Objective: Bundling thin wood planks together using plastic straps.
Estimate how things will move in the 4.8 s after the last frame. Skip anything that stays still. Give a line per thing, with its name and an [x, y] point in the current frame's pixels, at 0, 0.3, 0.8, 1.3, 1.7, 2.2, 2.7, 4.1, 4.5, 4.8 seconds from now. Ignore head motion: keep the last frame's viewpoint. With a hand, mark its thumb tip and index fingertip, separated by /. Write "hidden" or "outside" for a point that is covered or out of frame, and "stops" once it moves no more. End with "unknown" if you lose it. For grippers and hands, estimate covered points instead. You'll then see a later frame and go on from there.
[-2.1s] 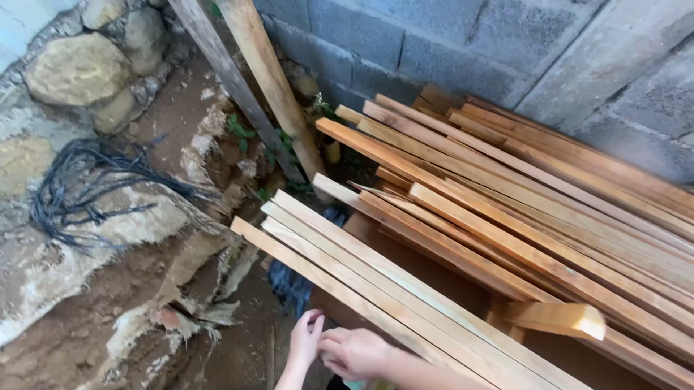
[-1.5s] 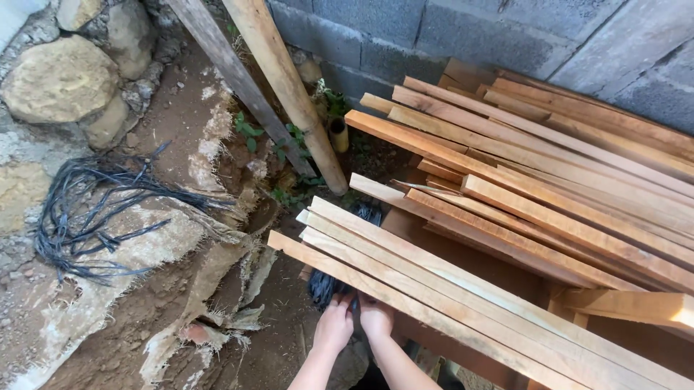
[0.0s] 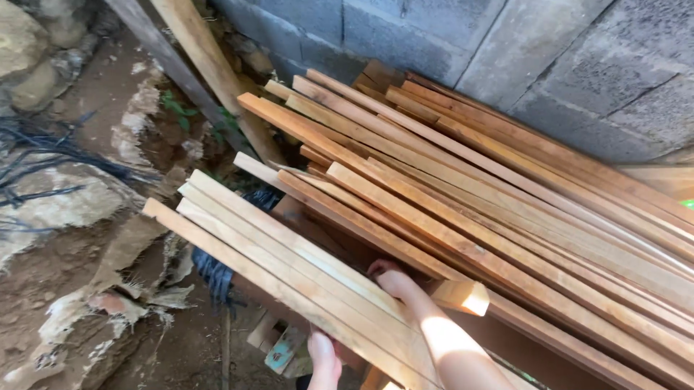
black plastic strap: hidden hidden [422, 356] [353, 385] [355, 382] [367, 302] [385, 307] [402, 294] [391, 301] [395, 287]
left hand: [319, 320]/[328, 315] [332, 324]/[340, 317] [336, 343]/[346, 337] [356, 369]/[358, 356] [370, 385]/[376, 382] [393, 296]/[387, 300] [393, 308]/[388, 316] [399, 301]/[392, 317] [392, 318]/[389, 334] [393, 298]/[389, 305]
right hand: [371, 275]/[366, 273] [369, 287]/[367, 289] [383, 278]/[382, 278] [399, 300]/[389, 300] [393, 300]/[387, 304] [380, 313]/[376, 307] [388, 298]/[388, 304] [406, 288]/[397, 288] [396, 282]/[391, 291] [401, 276]/[393, 281]

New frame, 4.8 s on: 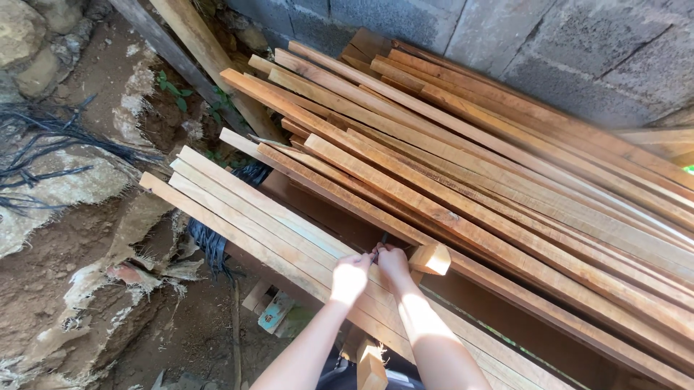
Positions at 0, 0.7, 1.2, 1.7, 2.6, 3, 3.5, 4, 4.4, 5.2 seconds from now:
black plastic strap: [374, 255] [374, 260] [372, 261] [371, 265] [368, 267] [370, 256] [366, 274] [365, 272] [366, 273] [364, 282]
left hand: [370, 265]/[367, 272] [368, 274]/[377, 286] [367, 272]/[364, 279] [364, 279]/[363, 295] [364, 280]/[363, 295] [369, 268]/[367, 272] [362, 284]/[367, 296] [359, 283]/[359, 303] [351, 288]/[364, 290] [368, 314]/[370, 337]

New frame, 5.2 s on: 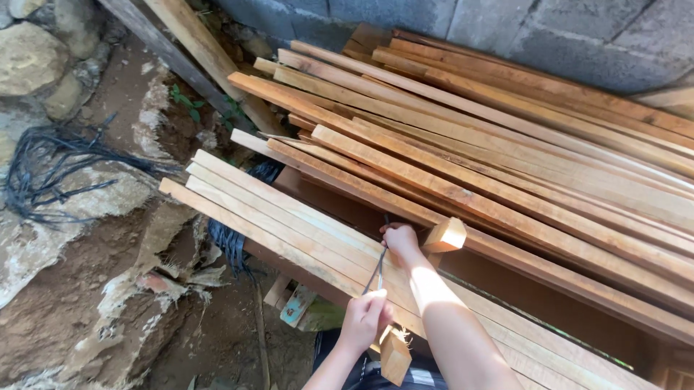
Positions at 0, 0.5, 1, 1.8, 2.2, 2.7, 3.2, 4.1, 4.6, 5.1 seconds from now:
black plastic strap: [377, 266] [381, 252] [387, 249] [388, 249] [392, 243] [390, 247] [388, 242] [385, 251] [383, 248] [380, 268]
left hand: [383, 295]/[386, 318] [374, 248]/[371, 264] [382, 255]/[376, 267] [383, 242]/[387, 251] [386, 245]/[382, 256] [383, 252]/[383, 264] [387, 248]/[383, 260] [382, 252]/[383, 265] [380, 256]/[387, 270] [373, 301]/[379, 303]
right hand: [389, 233]/[380, 233] [393, 228]/[384, 229] [391, 229]/[384, 230] [389, 235]/[387, 233] [394, 229]/[387, 230] [387, 242]/[389, 240] [397, 220]/[389, 225] [389, 226]/[394, 235] [388, 232]/[381, 239] [387, 232]/[381, 237]

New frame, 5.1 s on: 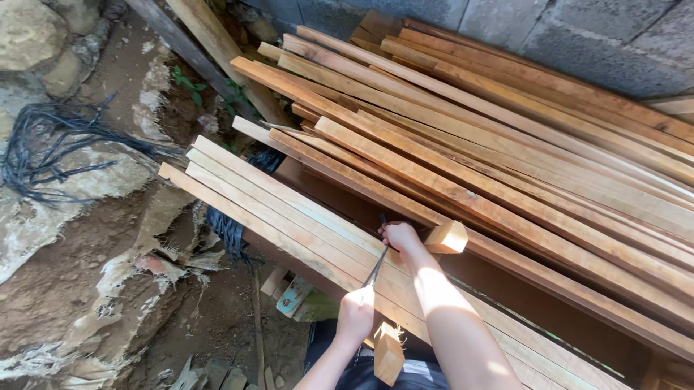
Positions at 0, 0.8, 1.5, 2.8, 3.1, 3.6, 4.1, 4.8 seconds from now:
black plastic strap: [377, 265] [378, 255] [381, 248] [381, 255] [380, 253] [385, 252] [383, 251] [384, 242]
left hand: [368, 299]/[375, 301] [350, 211]/[355, 232] [373, 240]/[373, 239] [384, 240]/[382, 241] [385, 238]/[383, 240] [387, 245]/[382, 245] [370, 229]/[369, 229] [386, 238]/[382, 238]
right hand: [386, 229]/[379, 234] [379, 223]/[380, 236] [386, 230]/[382, 233] [394, 240]/[391, 242] [392, 246]/[389, 246] [395, 244]/[392, 230] [398, 252]/[392, 251] [387, 224]/[382, 231]

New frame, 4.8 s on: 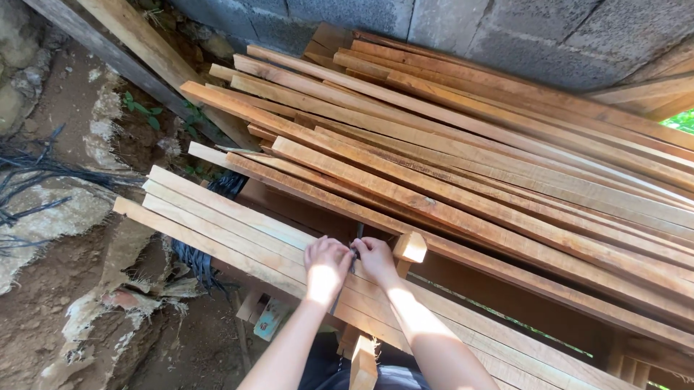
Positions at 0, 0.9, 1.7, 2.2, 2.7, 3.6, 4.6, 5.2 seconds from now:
black plastic strap: [354, 260] [357, 250] [345, 268] [343, 266] [358, 251] [340, 270] stops
bundle of pale thin wood planks: [377, 301] [377, 301] [374, 300] [370, 297] [376, 302] [375, 308] [415, 309] [415, 309]
left hand: [355, 256]/[350, 257] [358, 256]/[354, 258] [317, 282]/[313, 294] [317, 278]/[300, 301] [360, 253]/[355, 254] [299, 291]/[316, 303] [177, 275]/[183, 269] [199, 261]/[201, 252]
right hand: [356, 241]/[352, 248] [368, 225]/[359, 232] [323, 270]/[348, 256] [336, 248]/[342, 243] [362, 228]/[356, 234] [316, 261]/[341, 251] [197, 267]/[212, 261] [228, 263]/[227, 270]

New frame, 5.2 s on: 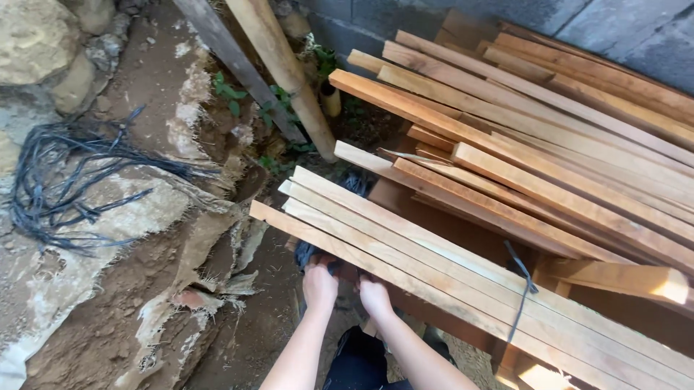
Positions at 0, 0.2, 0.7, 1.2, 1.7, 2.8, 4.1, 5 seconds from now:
black plastic strap: [336, 268] [351, 281] [491, 313] outside outside outside hidden outside
left hand: [337, 273]/[335, 262] [339, 270]/[335, 259] [379, 304]/[376, 298] [574, 360]/[564, 332] [551, 339]/[532, 312] outside outside outside
right hand: [358, 273]/[354, 280] [359, 291]/[362, 297] [538, 320]/[531, 325] outside outside outside unknown

